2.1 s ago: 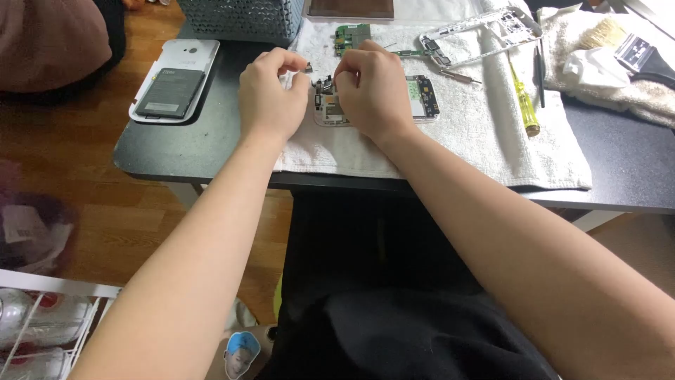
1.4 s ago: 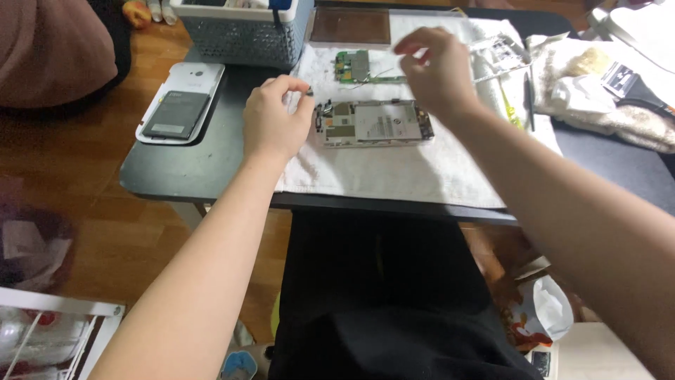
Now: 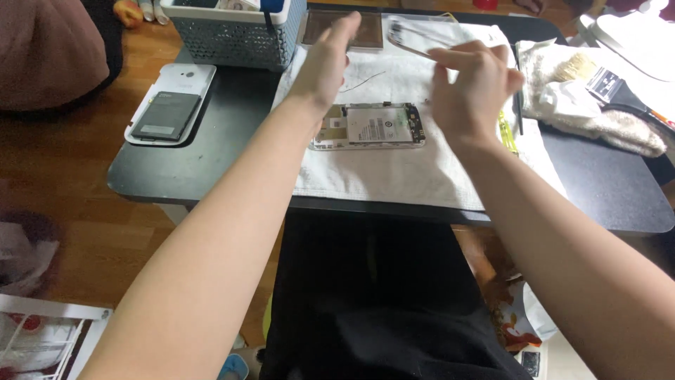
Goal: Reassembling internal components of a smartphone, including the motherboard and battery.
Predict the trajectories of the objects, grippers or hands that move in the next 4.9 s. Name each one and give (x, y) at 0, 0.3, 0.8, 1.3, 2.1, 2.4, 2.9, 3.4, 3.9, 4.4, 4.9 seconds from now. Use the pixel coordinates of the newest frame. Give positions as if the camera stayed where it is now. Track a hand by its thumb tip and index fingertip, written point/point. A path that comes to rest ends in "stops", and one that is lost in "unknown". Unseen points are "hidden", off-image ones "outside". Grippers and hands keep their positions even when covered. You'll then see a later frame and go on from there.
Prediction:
green phone motherboard: hidden (378, 64) (368, 75) (358, 88) (349, 72) (356, 44) (367, 50) (373, 73) (372, 80) (363, 87) (364, 90)
white plastic phone midframe: (438, 40) (477, 44) (433, 61) (378, 81) (285, 56) (197, 76) (191, 99) (215, 112) stops
paintbrush with black handle: (609, 87) (609, 87) (609, 87) (609, 87) (609, 87) (609, 87) (609, 87) (609, 87) (609, 87) (609, 87) (643, 37)
left hand: (355, 15)/(359, 19) (361, 21)/(384, 48) (388, 21)/(398, 45) (312, 49)/(345, 55) (213, 56)/(248, 59) (115, 92)/(158, 102) (135, 114)/(167, 117) (270, 82)/(231, 53) (396, 115)/(350, 43) (386, 113)/(352, 67) (389, 116)/(354, 69)
right hand: (441, 65)/(429, 49) (487, 57)/(464, 43) (435, 89)/(422, 75) (408, 98)/(388, 80) (412, 94)/(408, 98) (433, 84)/(425, 77) (447, 86)/(437, 81) (459, 82)/(449, 73) (454, 90)/(468, 59) (573, 61)/(573, 37) (656, 49)/(664, 27)

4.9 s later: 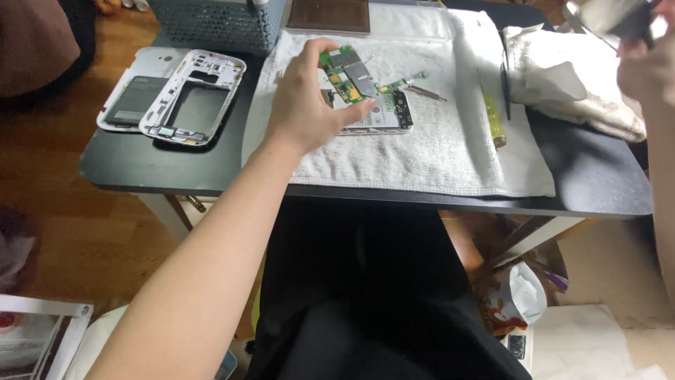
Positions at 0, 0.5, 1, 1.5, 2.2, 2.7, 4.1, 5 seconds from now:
green phone motherboard: (348, 75) (338, 68) (337, 84) (335, 71) (322, 71) (336, 73) (334, 71) (331, 65)
paintbrush with black handle: (626, 17) outside (350, 25) (379, 43) (349, 27) (372, 19) (381, 21) (393, 15)
left hand: (374, 102)/(338, 53) (367, 96)/(325, 47) (366, 102)/(322, 32) (370, 99)/(324, 47) (369, 97)/(323, 44) (369, 102)/(324, 54) (365, 98)/(325, 57) (369, 93)/(315, 44)
right hand: (638, 35)/(646, 13) outside outside (379, 59)/(381, 48) (396, 10)/outside (389, 9)/(391, 9) (396, 36)/(394, 49) (395, 34)/(390, 38)

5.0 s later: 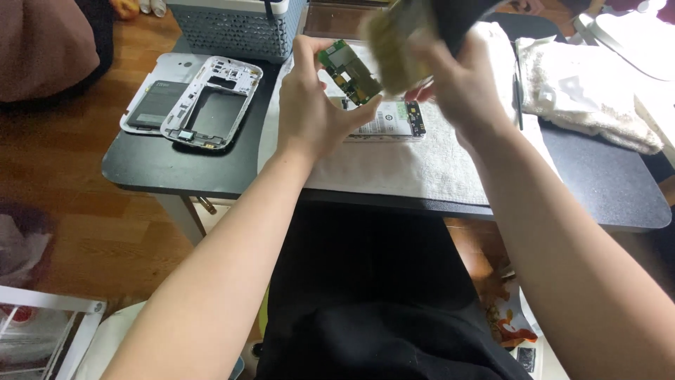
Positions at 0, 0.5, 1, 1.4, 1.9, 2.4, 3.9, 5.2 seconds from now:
green phone motherboard: (349, 72) (350, 72) (355, 76) (352, 70) (357, 74) (356, 74) (332, 45) (308, 46)
paintbrush with black handle: (430, 30) (445, 32) (448, 34) (471, 39) (490, 47) (497, 37) (420, 42) (366, 56)
left hand: (385, 99)/(335, 51) (385, 99)/(334, 51) (392, 102)/(338, 54) (388, 97)/(336, 50) (387, 101)/(344, 54) (386, 100)/(345, 53) (329, 52)/(315, 20) (303, 47)/(333, 64)
right hand: (414, 43)/(407, 47) (440, 26)/(429, 40) (441, 26)/(431, 38) (471, 26)/(445, 29) (498, 35)/(471, 39) (511, 23)/(479, 26) (436, 24)/(409, 25) (349, 51)/(357, 43)

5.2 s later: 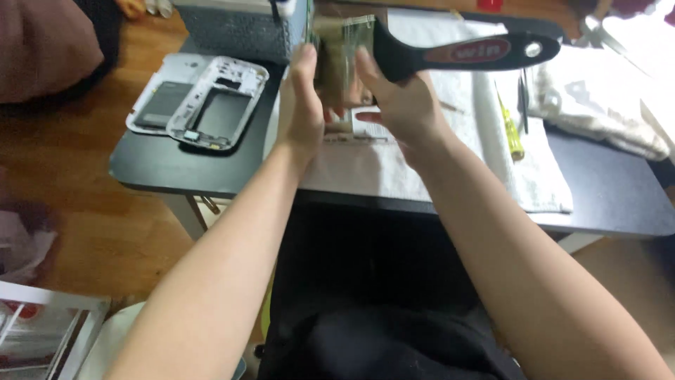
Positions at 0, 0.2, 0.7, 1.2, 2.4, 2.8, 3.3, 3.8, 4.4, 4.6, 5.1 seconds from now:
green phone motherboard: (312, 47) (330, 30) (341, 69) (343, 69) (336, 73) (323, 76) (337, 78) (338, 102) (342, 111) (334, 117) (331, 118)
paintbrush with black handle: (371, 58) (473, 34) (594, 112) stops
left hand: (307, 49)/(337, 66) (331, 50)/(336, 38) (369, 87)/(327, 34) (375, 84)/(329, 49) (328, 70)/(318, 97) (312, 72)/(307, 97) (327, 72)/(330, 94) (289, 83)/(308, 75) (291, 81)/(311, 78) (297, 75)/(313, 72) (284, 55)/(314, 75)
right hand: (354, 52)/(361, 44) (488, 4)/(476, 8) (604, 130)/(580, 79) (409, 89)/(402, 68) (368, 70)/(359, 82) (404, 80)/(406, 74) (412, 76)/(413, 64) (415, 85)/(412, 76) (418, 88)/(413, 78) (408, 88)/(401, 81) (401, 92)/(394, 90)

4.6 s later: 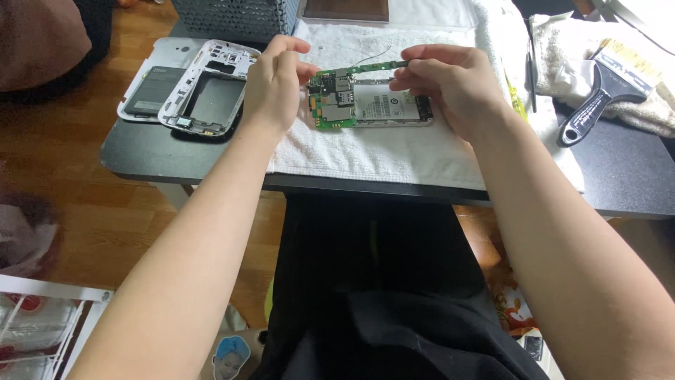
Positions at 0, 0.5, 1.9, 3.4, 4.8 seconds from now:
green phone motherboard: (334, 98) (331, 100) (401, 24) (377, 42) (369, 59)
left hand: (294, 53)/(311, 51) (279, 31)/(313, 53) (323, 82)/(327, 77) (303, 78)/(311, 82) (315, 93)/(299, 100)
right hand: (411, 66)/(403, 59) (404, 70)/(397, 68) (460, 46)/(460, 33) (454, 48)/(457, 32) (447, 50)/(451, 36)

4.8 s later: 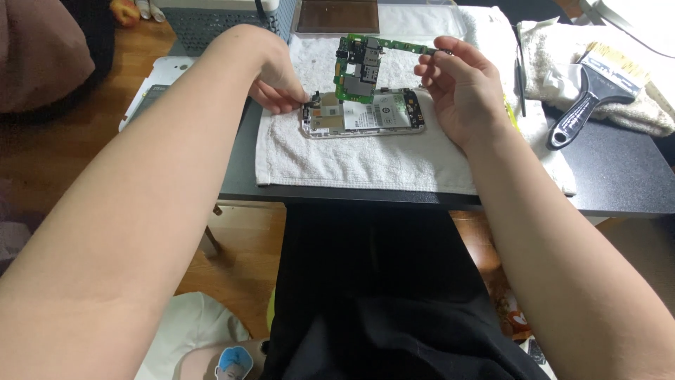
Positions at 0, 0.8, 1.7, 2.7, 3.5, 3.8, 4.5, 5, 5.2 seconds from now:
green phone motherboard: (359, 69) (356, 76) (351, 77) (349, 103) (348, 104) (349, 106) (358, 93) (332, 111) (330, 111)
left hand: (308, 103)/(292, 110) (295, 89)/(300, 99) (293, 101)/(304, 109) (294, 99)/(302, 113) (303, 109)/(303, 109) (306, 109)/(302, 108) (306, 109)/(314, 109) (300, 116)/(309, 111) (303, 116)/(309, 111)
right hand: (434, 58)/(436, 44) (432, 58)/(434, 45) (426, 59)/(426, 47) (416, 76)/(416, 61) (386, 95)/(382, 89) (398, 90)/(386, 86) (412, 73)/(390, 67) (375, 86)/(348, 84) (338, 83)/(345, 88)

